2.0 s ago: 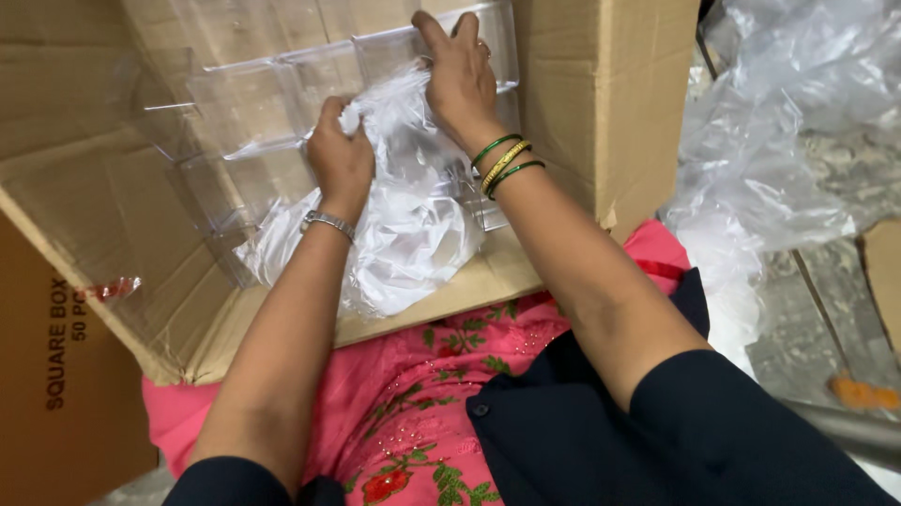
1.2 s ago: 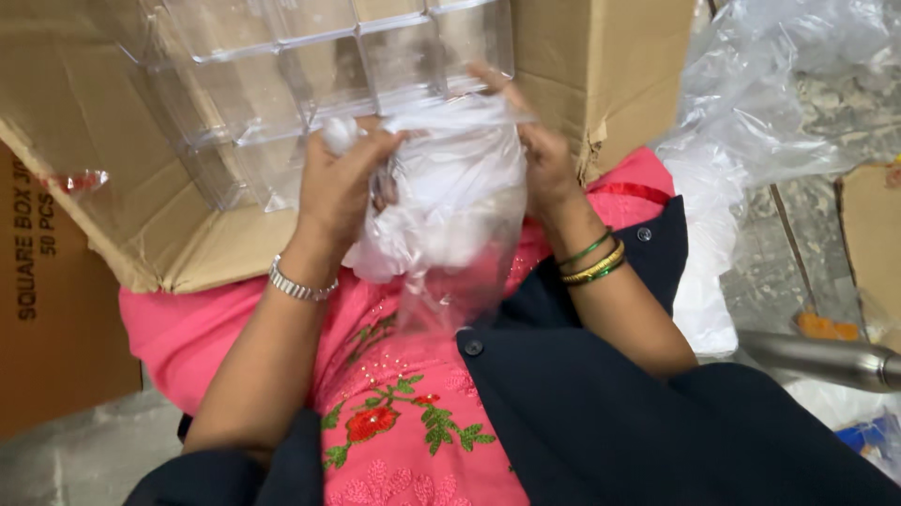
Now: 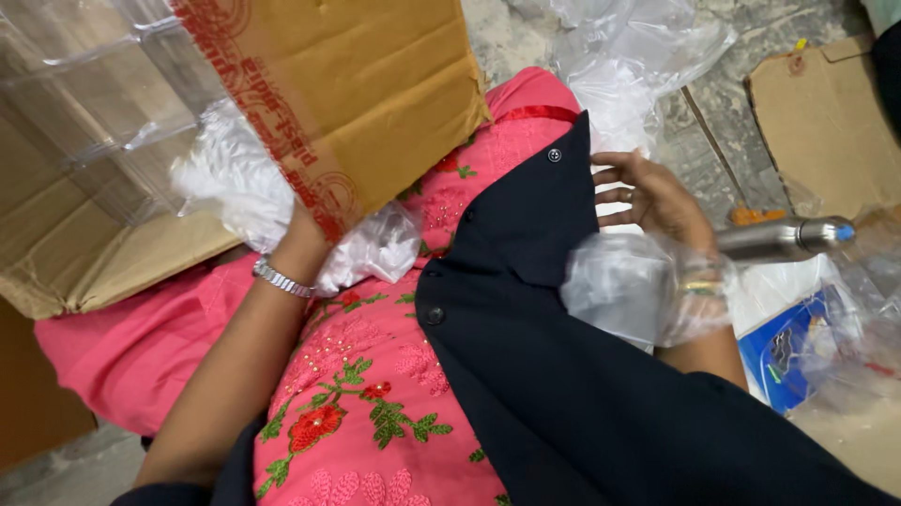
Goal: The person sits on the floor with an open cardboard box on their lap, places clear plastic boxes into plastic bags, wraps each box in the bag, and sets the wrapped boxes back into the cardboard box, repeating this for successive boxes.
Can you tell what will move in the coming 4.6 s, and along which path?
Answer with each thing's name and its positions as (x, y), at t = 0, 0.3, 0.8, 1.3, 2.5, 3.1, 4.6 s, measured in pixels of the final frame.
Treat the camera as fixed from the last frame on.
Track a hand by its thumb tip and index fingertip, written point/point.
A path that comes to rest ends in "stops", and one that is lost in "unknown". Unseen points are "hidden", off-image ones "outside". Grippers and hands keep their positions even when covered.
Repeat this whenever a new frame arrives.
bunch of clear plastic bags: (268, 197) (278, 201) (280, 205) (290, 123) (253, 152) (293, 176) (374, 81)
clear square plastic box: (622, 288) (620, 281) (642, 315) (634, 172) outside hidden hidden
large open cardboard box: (169, 98) (169, 98) (169, 98) (231, 63) outside stops
left hand: (387, 156)/(379, 156) (395, 174)/(389, 162) (384, 183)/(378, 155) (440, 171)/(451, 116) (366, 130)/(349, 39) (239, 105)/(201, 40) outside
right hand: (638, 159)/(603, 164) (616, 180)/(606, 200) (646, 291)/(632, 283) (642, 141)/(621, 152) (603, 30)/(624, 10) (327, 91)/(319, 82) outside

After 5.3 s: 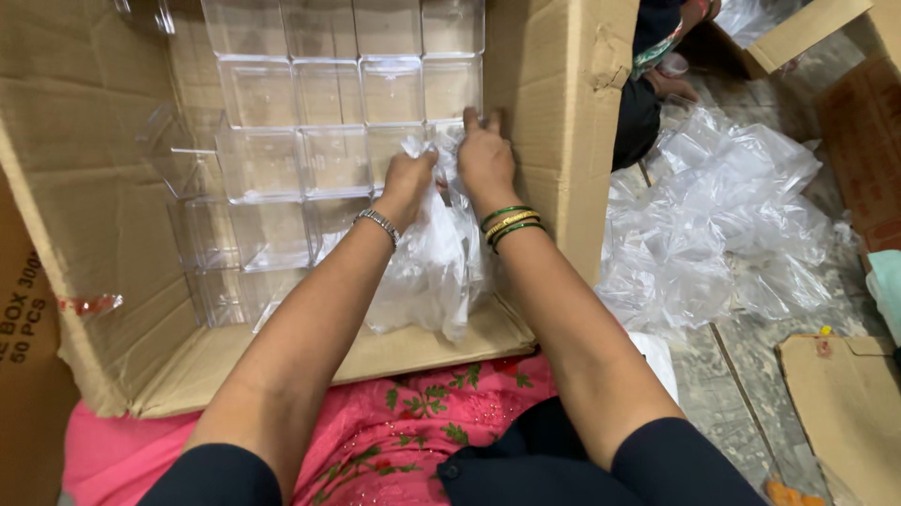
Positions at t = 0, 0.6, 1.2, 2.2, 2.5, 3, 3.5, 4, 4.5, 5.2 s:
bunch of clear plastic bags: (420, 253) (414, 253) (407, 394) (294, 387) (282, 403) (287, 410) (273, 408) (253, 416) (333, 426) (354, 422)
clear square plastic box: (450, 155) (448, 167) (481, 363) (670, 312) hidden hidden hidden hidden hidden hidden
clear square plastic box: hidden hidden hidden hidden (334, 160) (344, 151) (336, 164) (393, 286) (390, 314) (390, 314)
clear square plastic box: hidden hidden hidden hidden (261, 166) (269, 164) (257, 163) (318, 308) (313, 318) (302, 341)
left hand: (441, 146)/(443, 162) (408, 138)/(406, 161) (433, 305)/(430, 329) (297, 311)/(309, 277) (241, 307)/(241, 290) (258, 352)/(255, 312) (255, 349)/(251, 315) (224, 320)/(216, 306) (290, 369)/(294, 326) (351, 367)/(329, 349)
right hand: (472, 133)/(468, 107) (503, 152)/(503, 117) (500, 304)/(459, 298) (645, 360)/(672, 350) (741, 248)/(765, 242) (283, 152)/(296, 100) (304, 146)/(309, 113) (341, 291)/(345, 267) (377, 362)/(373, 355) (419, 333)/(423, 333)

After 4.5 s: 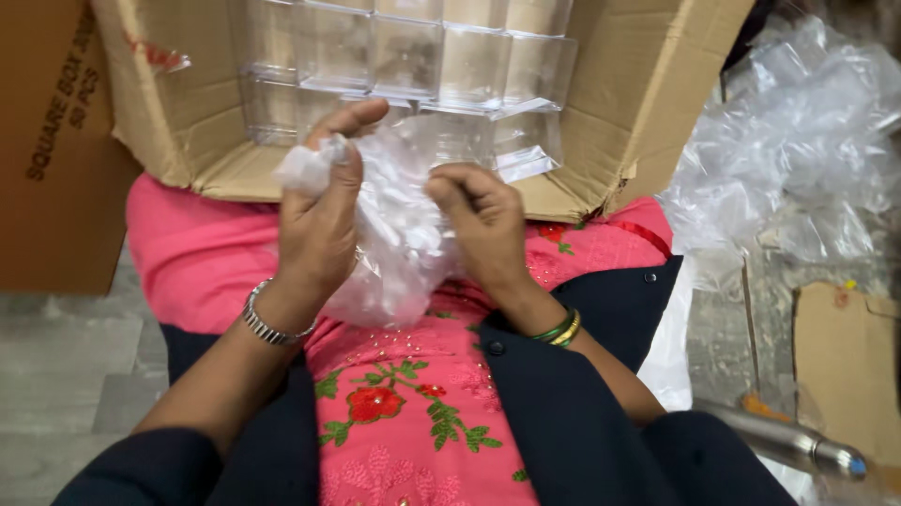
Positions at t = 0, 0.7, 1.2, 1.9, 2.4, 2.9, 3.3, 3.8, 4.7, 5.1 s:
bunch of clear plastic bags: (387, 232) (399, 244) (403, 229) (402, 245) (387, 229) (389, 217) (402, 239) (336, 205) (310, 203) (359, 233)
clear square plastic box: (453, 145) (453, 145) (453, 145) (453, 145) (433, 155) (437, 153) (481, 202) (472, 315) hidden hidden
left hand: (360, 156)/(369, 114) (404, 191)/(384, 170) (405, 166)/(393, 161) (405, 171)/(417, 191) (390, 129)/(381, 132) (394, 117)/(394, 123) (441, 160)/(452, 179) (457, 209)/(455, 201) (350, 172)/(337, 104) (377, 150)/(385, 136)
right hand: (433, 188)/(429, 182) (476, 173)/(478, 175) (509, 175)/(509, 169) (548, 164)/(529, 197) (466, 139)/(461, 118) (490, 149)/(479, 111) (482, 176)/(464, 151) (519, 262)/(474, 233) (763, 170)/(767, 172) (393, 183)/(403, 178)

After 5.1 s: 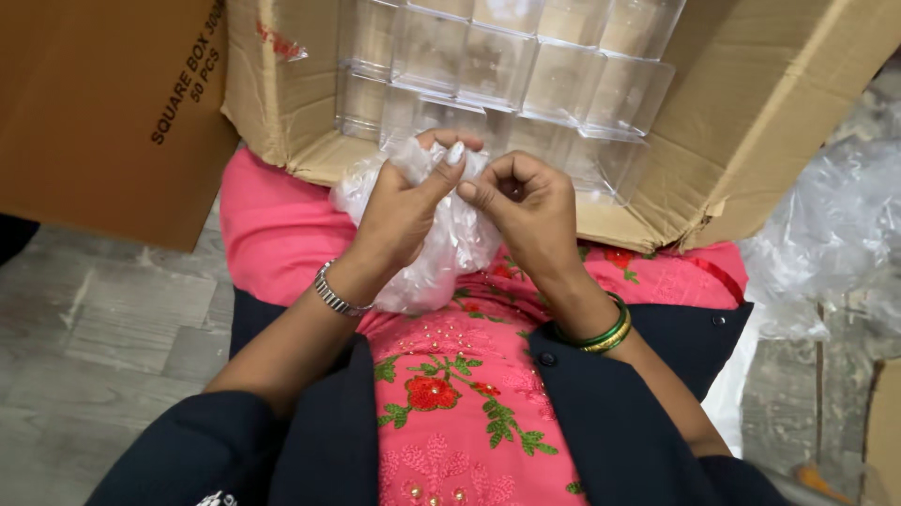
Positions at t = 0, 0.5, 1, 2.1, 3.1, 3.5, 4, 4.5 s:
bunch of clear plastic bags: (429, 232) (416, 234) (434, 238) (409, 183) (403, 223) (442, 238) stops
clear square plastic box: (450, 124) (450, 124) (450, 124) (459, 125) (535, 287) (834, 264) (804, 264) hidden
left hand: (462, 154)/(471, 142) (447, 193)/(442, 175) (450, 195)/(440, 185) (416, 103)/(395, 89) (518, 186)/(505, 206) (493, 197)/(494, 162) (474, 171)/(472, 158) (488, 185)/(474, 159)
right hand: (469, 188)/(480, 184) (493, 181)/(495, 162) (521, 170)/(511, 182) (495, 125)/(498, 104) (541, 262)/(507, 238) (868, 294)/(860, 259) (854, 253)/outside (608, 99)/(629, 55)

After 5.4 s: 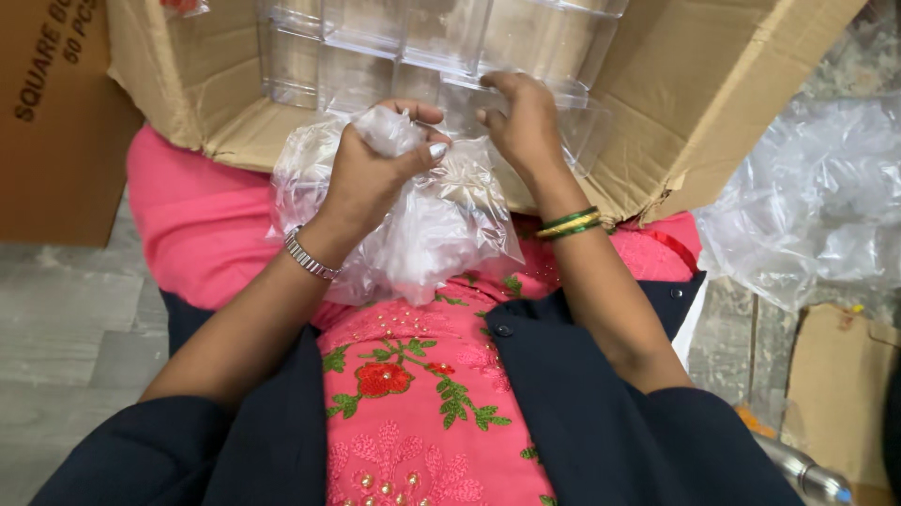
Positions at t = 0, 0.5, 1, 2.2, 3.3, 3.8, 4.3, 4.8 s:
bunch of clear plastic bags: (408, 225) (403, 226) (418, 240) (416, 215) (399, 232) (402, 214) (422, 210) (427, 200)
clear square plastic box: (472, 119) (472, 122) (472, 122) (505, 167) (683, 298) hidden hidden hidden
left hand: (439, 149)/(434, 119) (420, 147)/(410, 129) (443, 183)/(455, 193) (464, 119)/(459, 135) (438, 143)/(452, 116) (409, 113)/(427, 104) (410, 106)/(422, 82) (419, 102)/(424, 83)
right hand: (483, 102)/(485, 72) (505, 159)/(500, 149) (559, 161)/(545, 172) (541, 137)/(535, 106) (690, 276)/(693, 296) (847, 165)/outside (522, 40)/(552, 1) (539, 44)/(568, 2)

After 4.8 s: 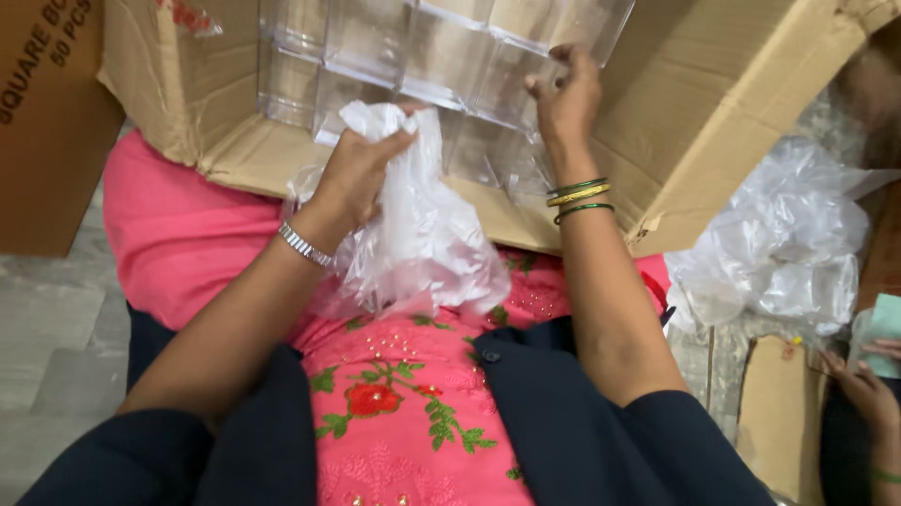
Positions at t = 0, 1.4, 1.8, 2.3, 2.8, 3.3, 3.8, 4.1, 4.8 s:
bunch of clear plastic bags: (415, 225) (379, 185) (363, 170) (188, 64) (297, 131) (391, 184) (399, 204) (377, 189) (361, 185)
clear square plastic box: (524, 169) (524, 169) (524, 169) (537, 171) (728, 191) (488, 226) (433, 206) (443, 201) (462, 227)
clear square plastic lid: (574, 63) (626, 126) (563, 158) (556, 176) (546, 199) (533, 229) (548, 216) (487, 206) (489, 235)
large open cardboard box: (443, 77) (443, 77) (443, 77) (443, 77) (450, 58) (424, 104) stops
left hand: (413, 131)/(418, 112) (415, 125)/(445, 127) (389, 138)/(409, 124) (297, 243)/(393, 221) (367, 205)/(411, 184) (465, 193)/(491, 193) (386, 157)/(455, 160) (435, 183)/(456, 153) (466, 208)/(462, 158)
right hand: (526, 82)/(555, 48) (637, 134)/(662, 113) (553, 165)/(557, 141) (530, 171)/(546, 135) (749, 186)/(765, 159) (521, 234)/(529, 170) (556, 206)/(591, 162) (499, 212)/(506, 198) (476, 276)/(515, 161)

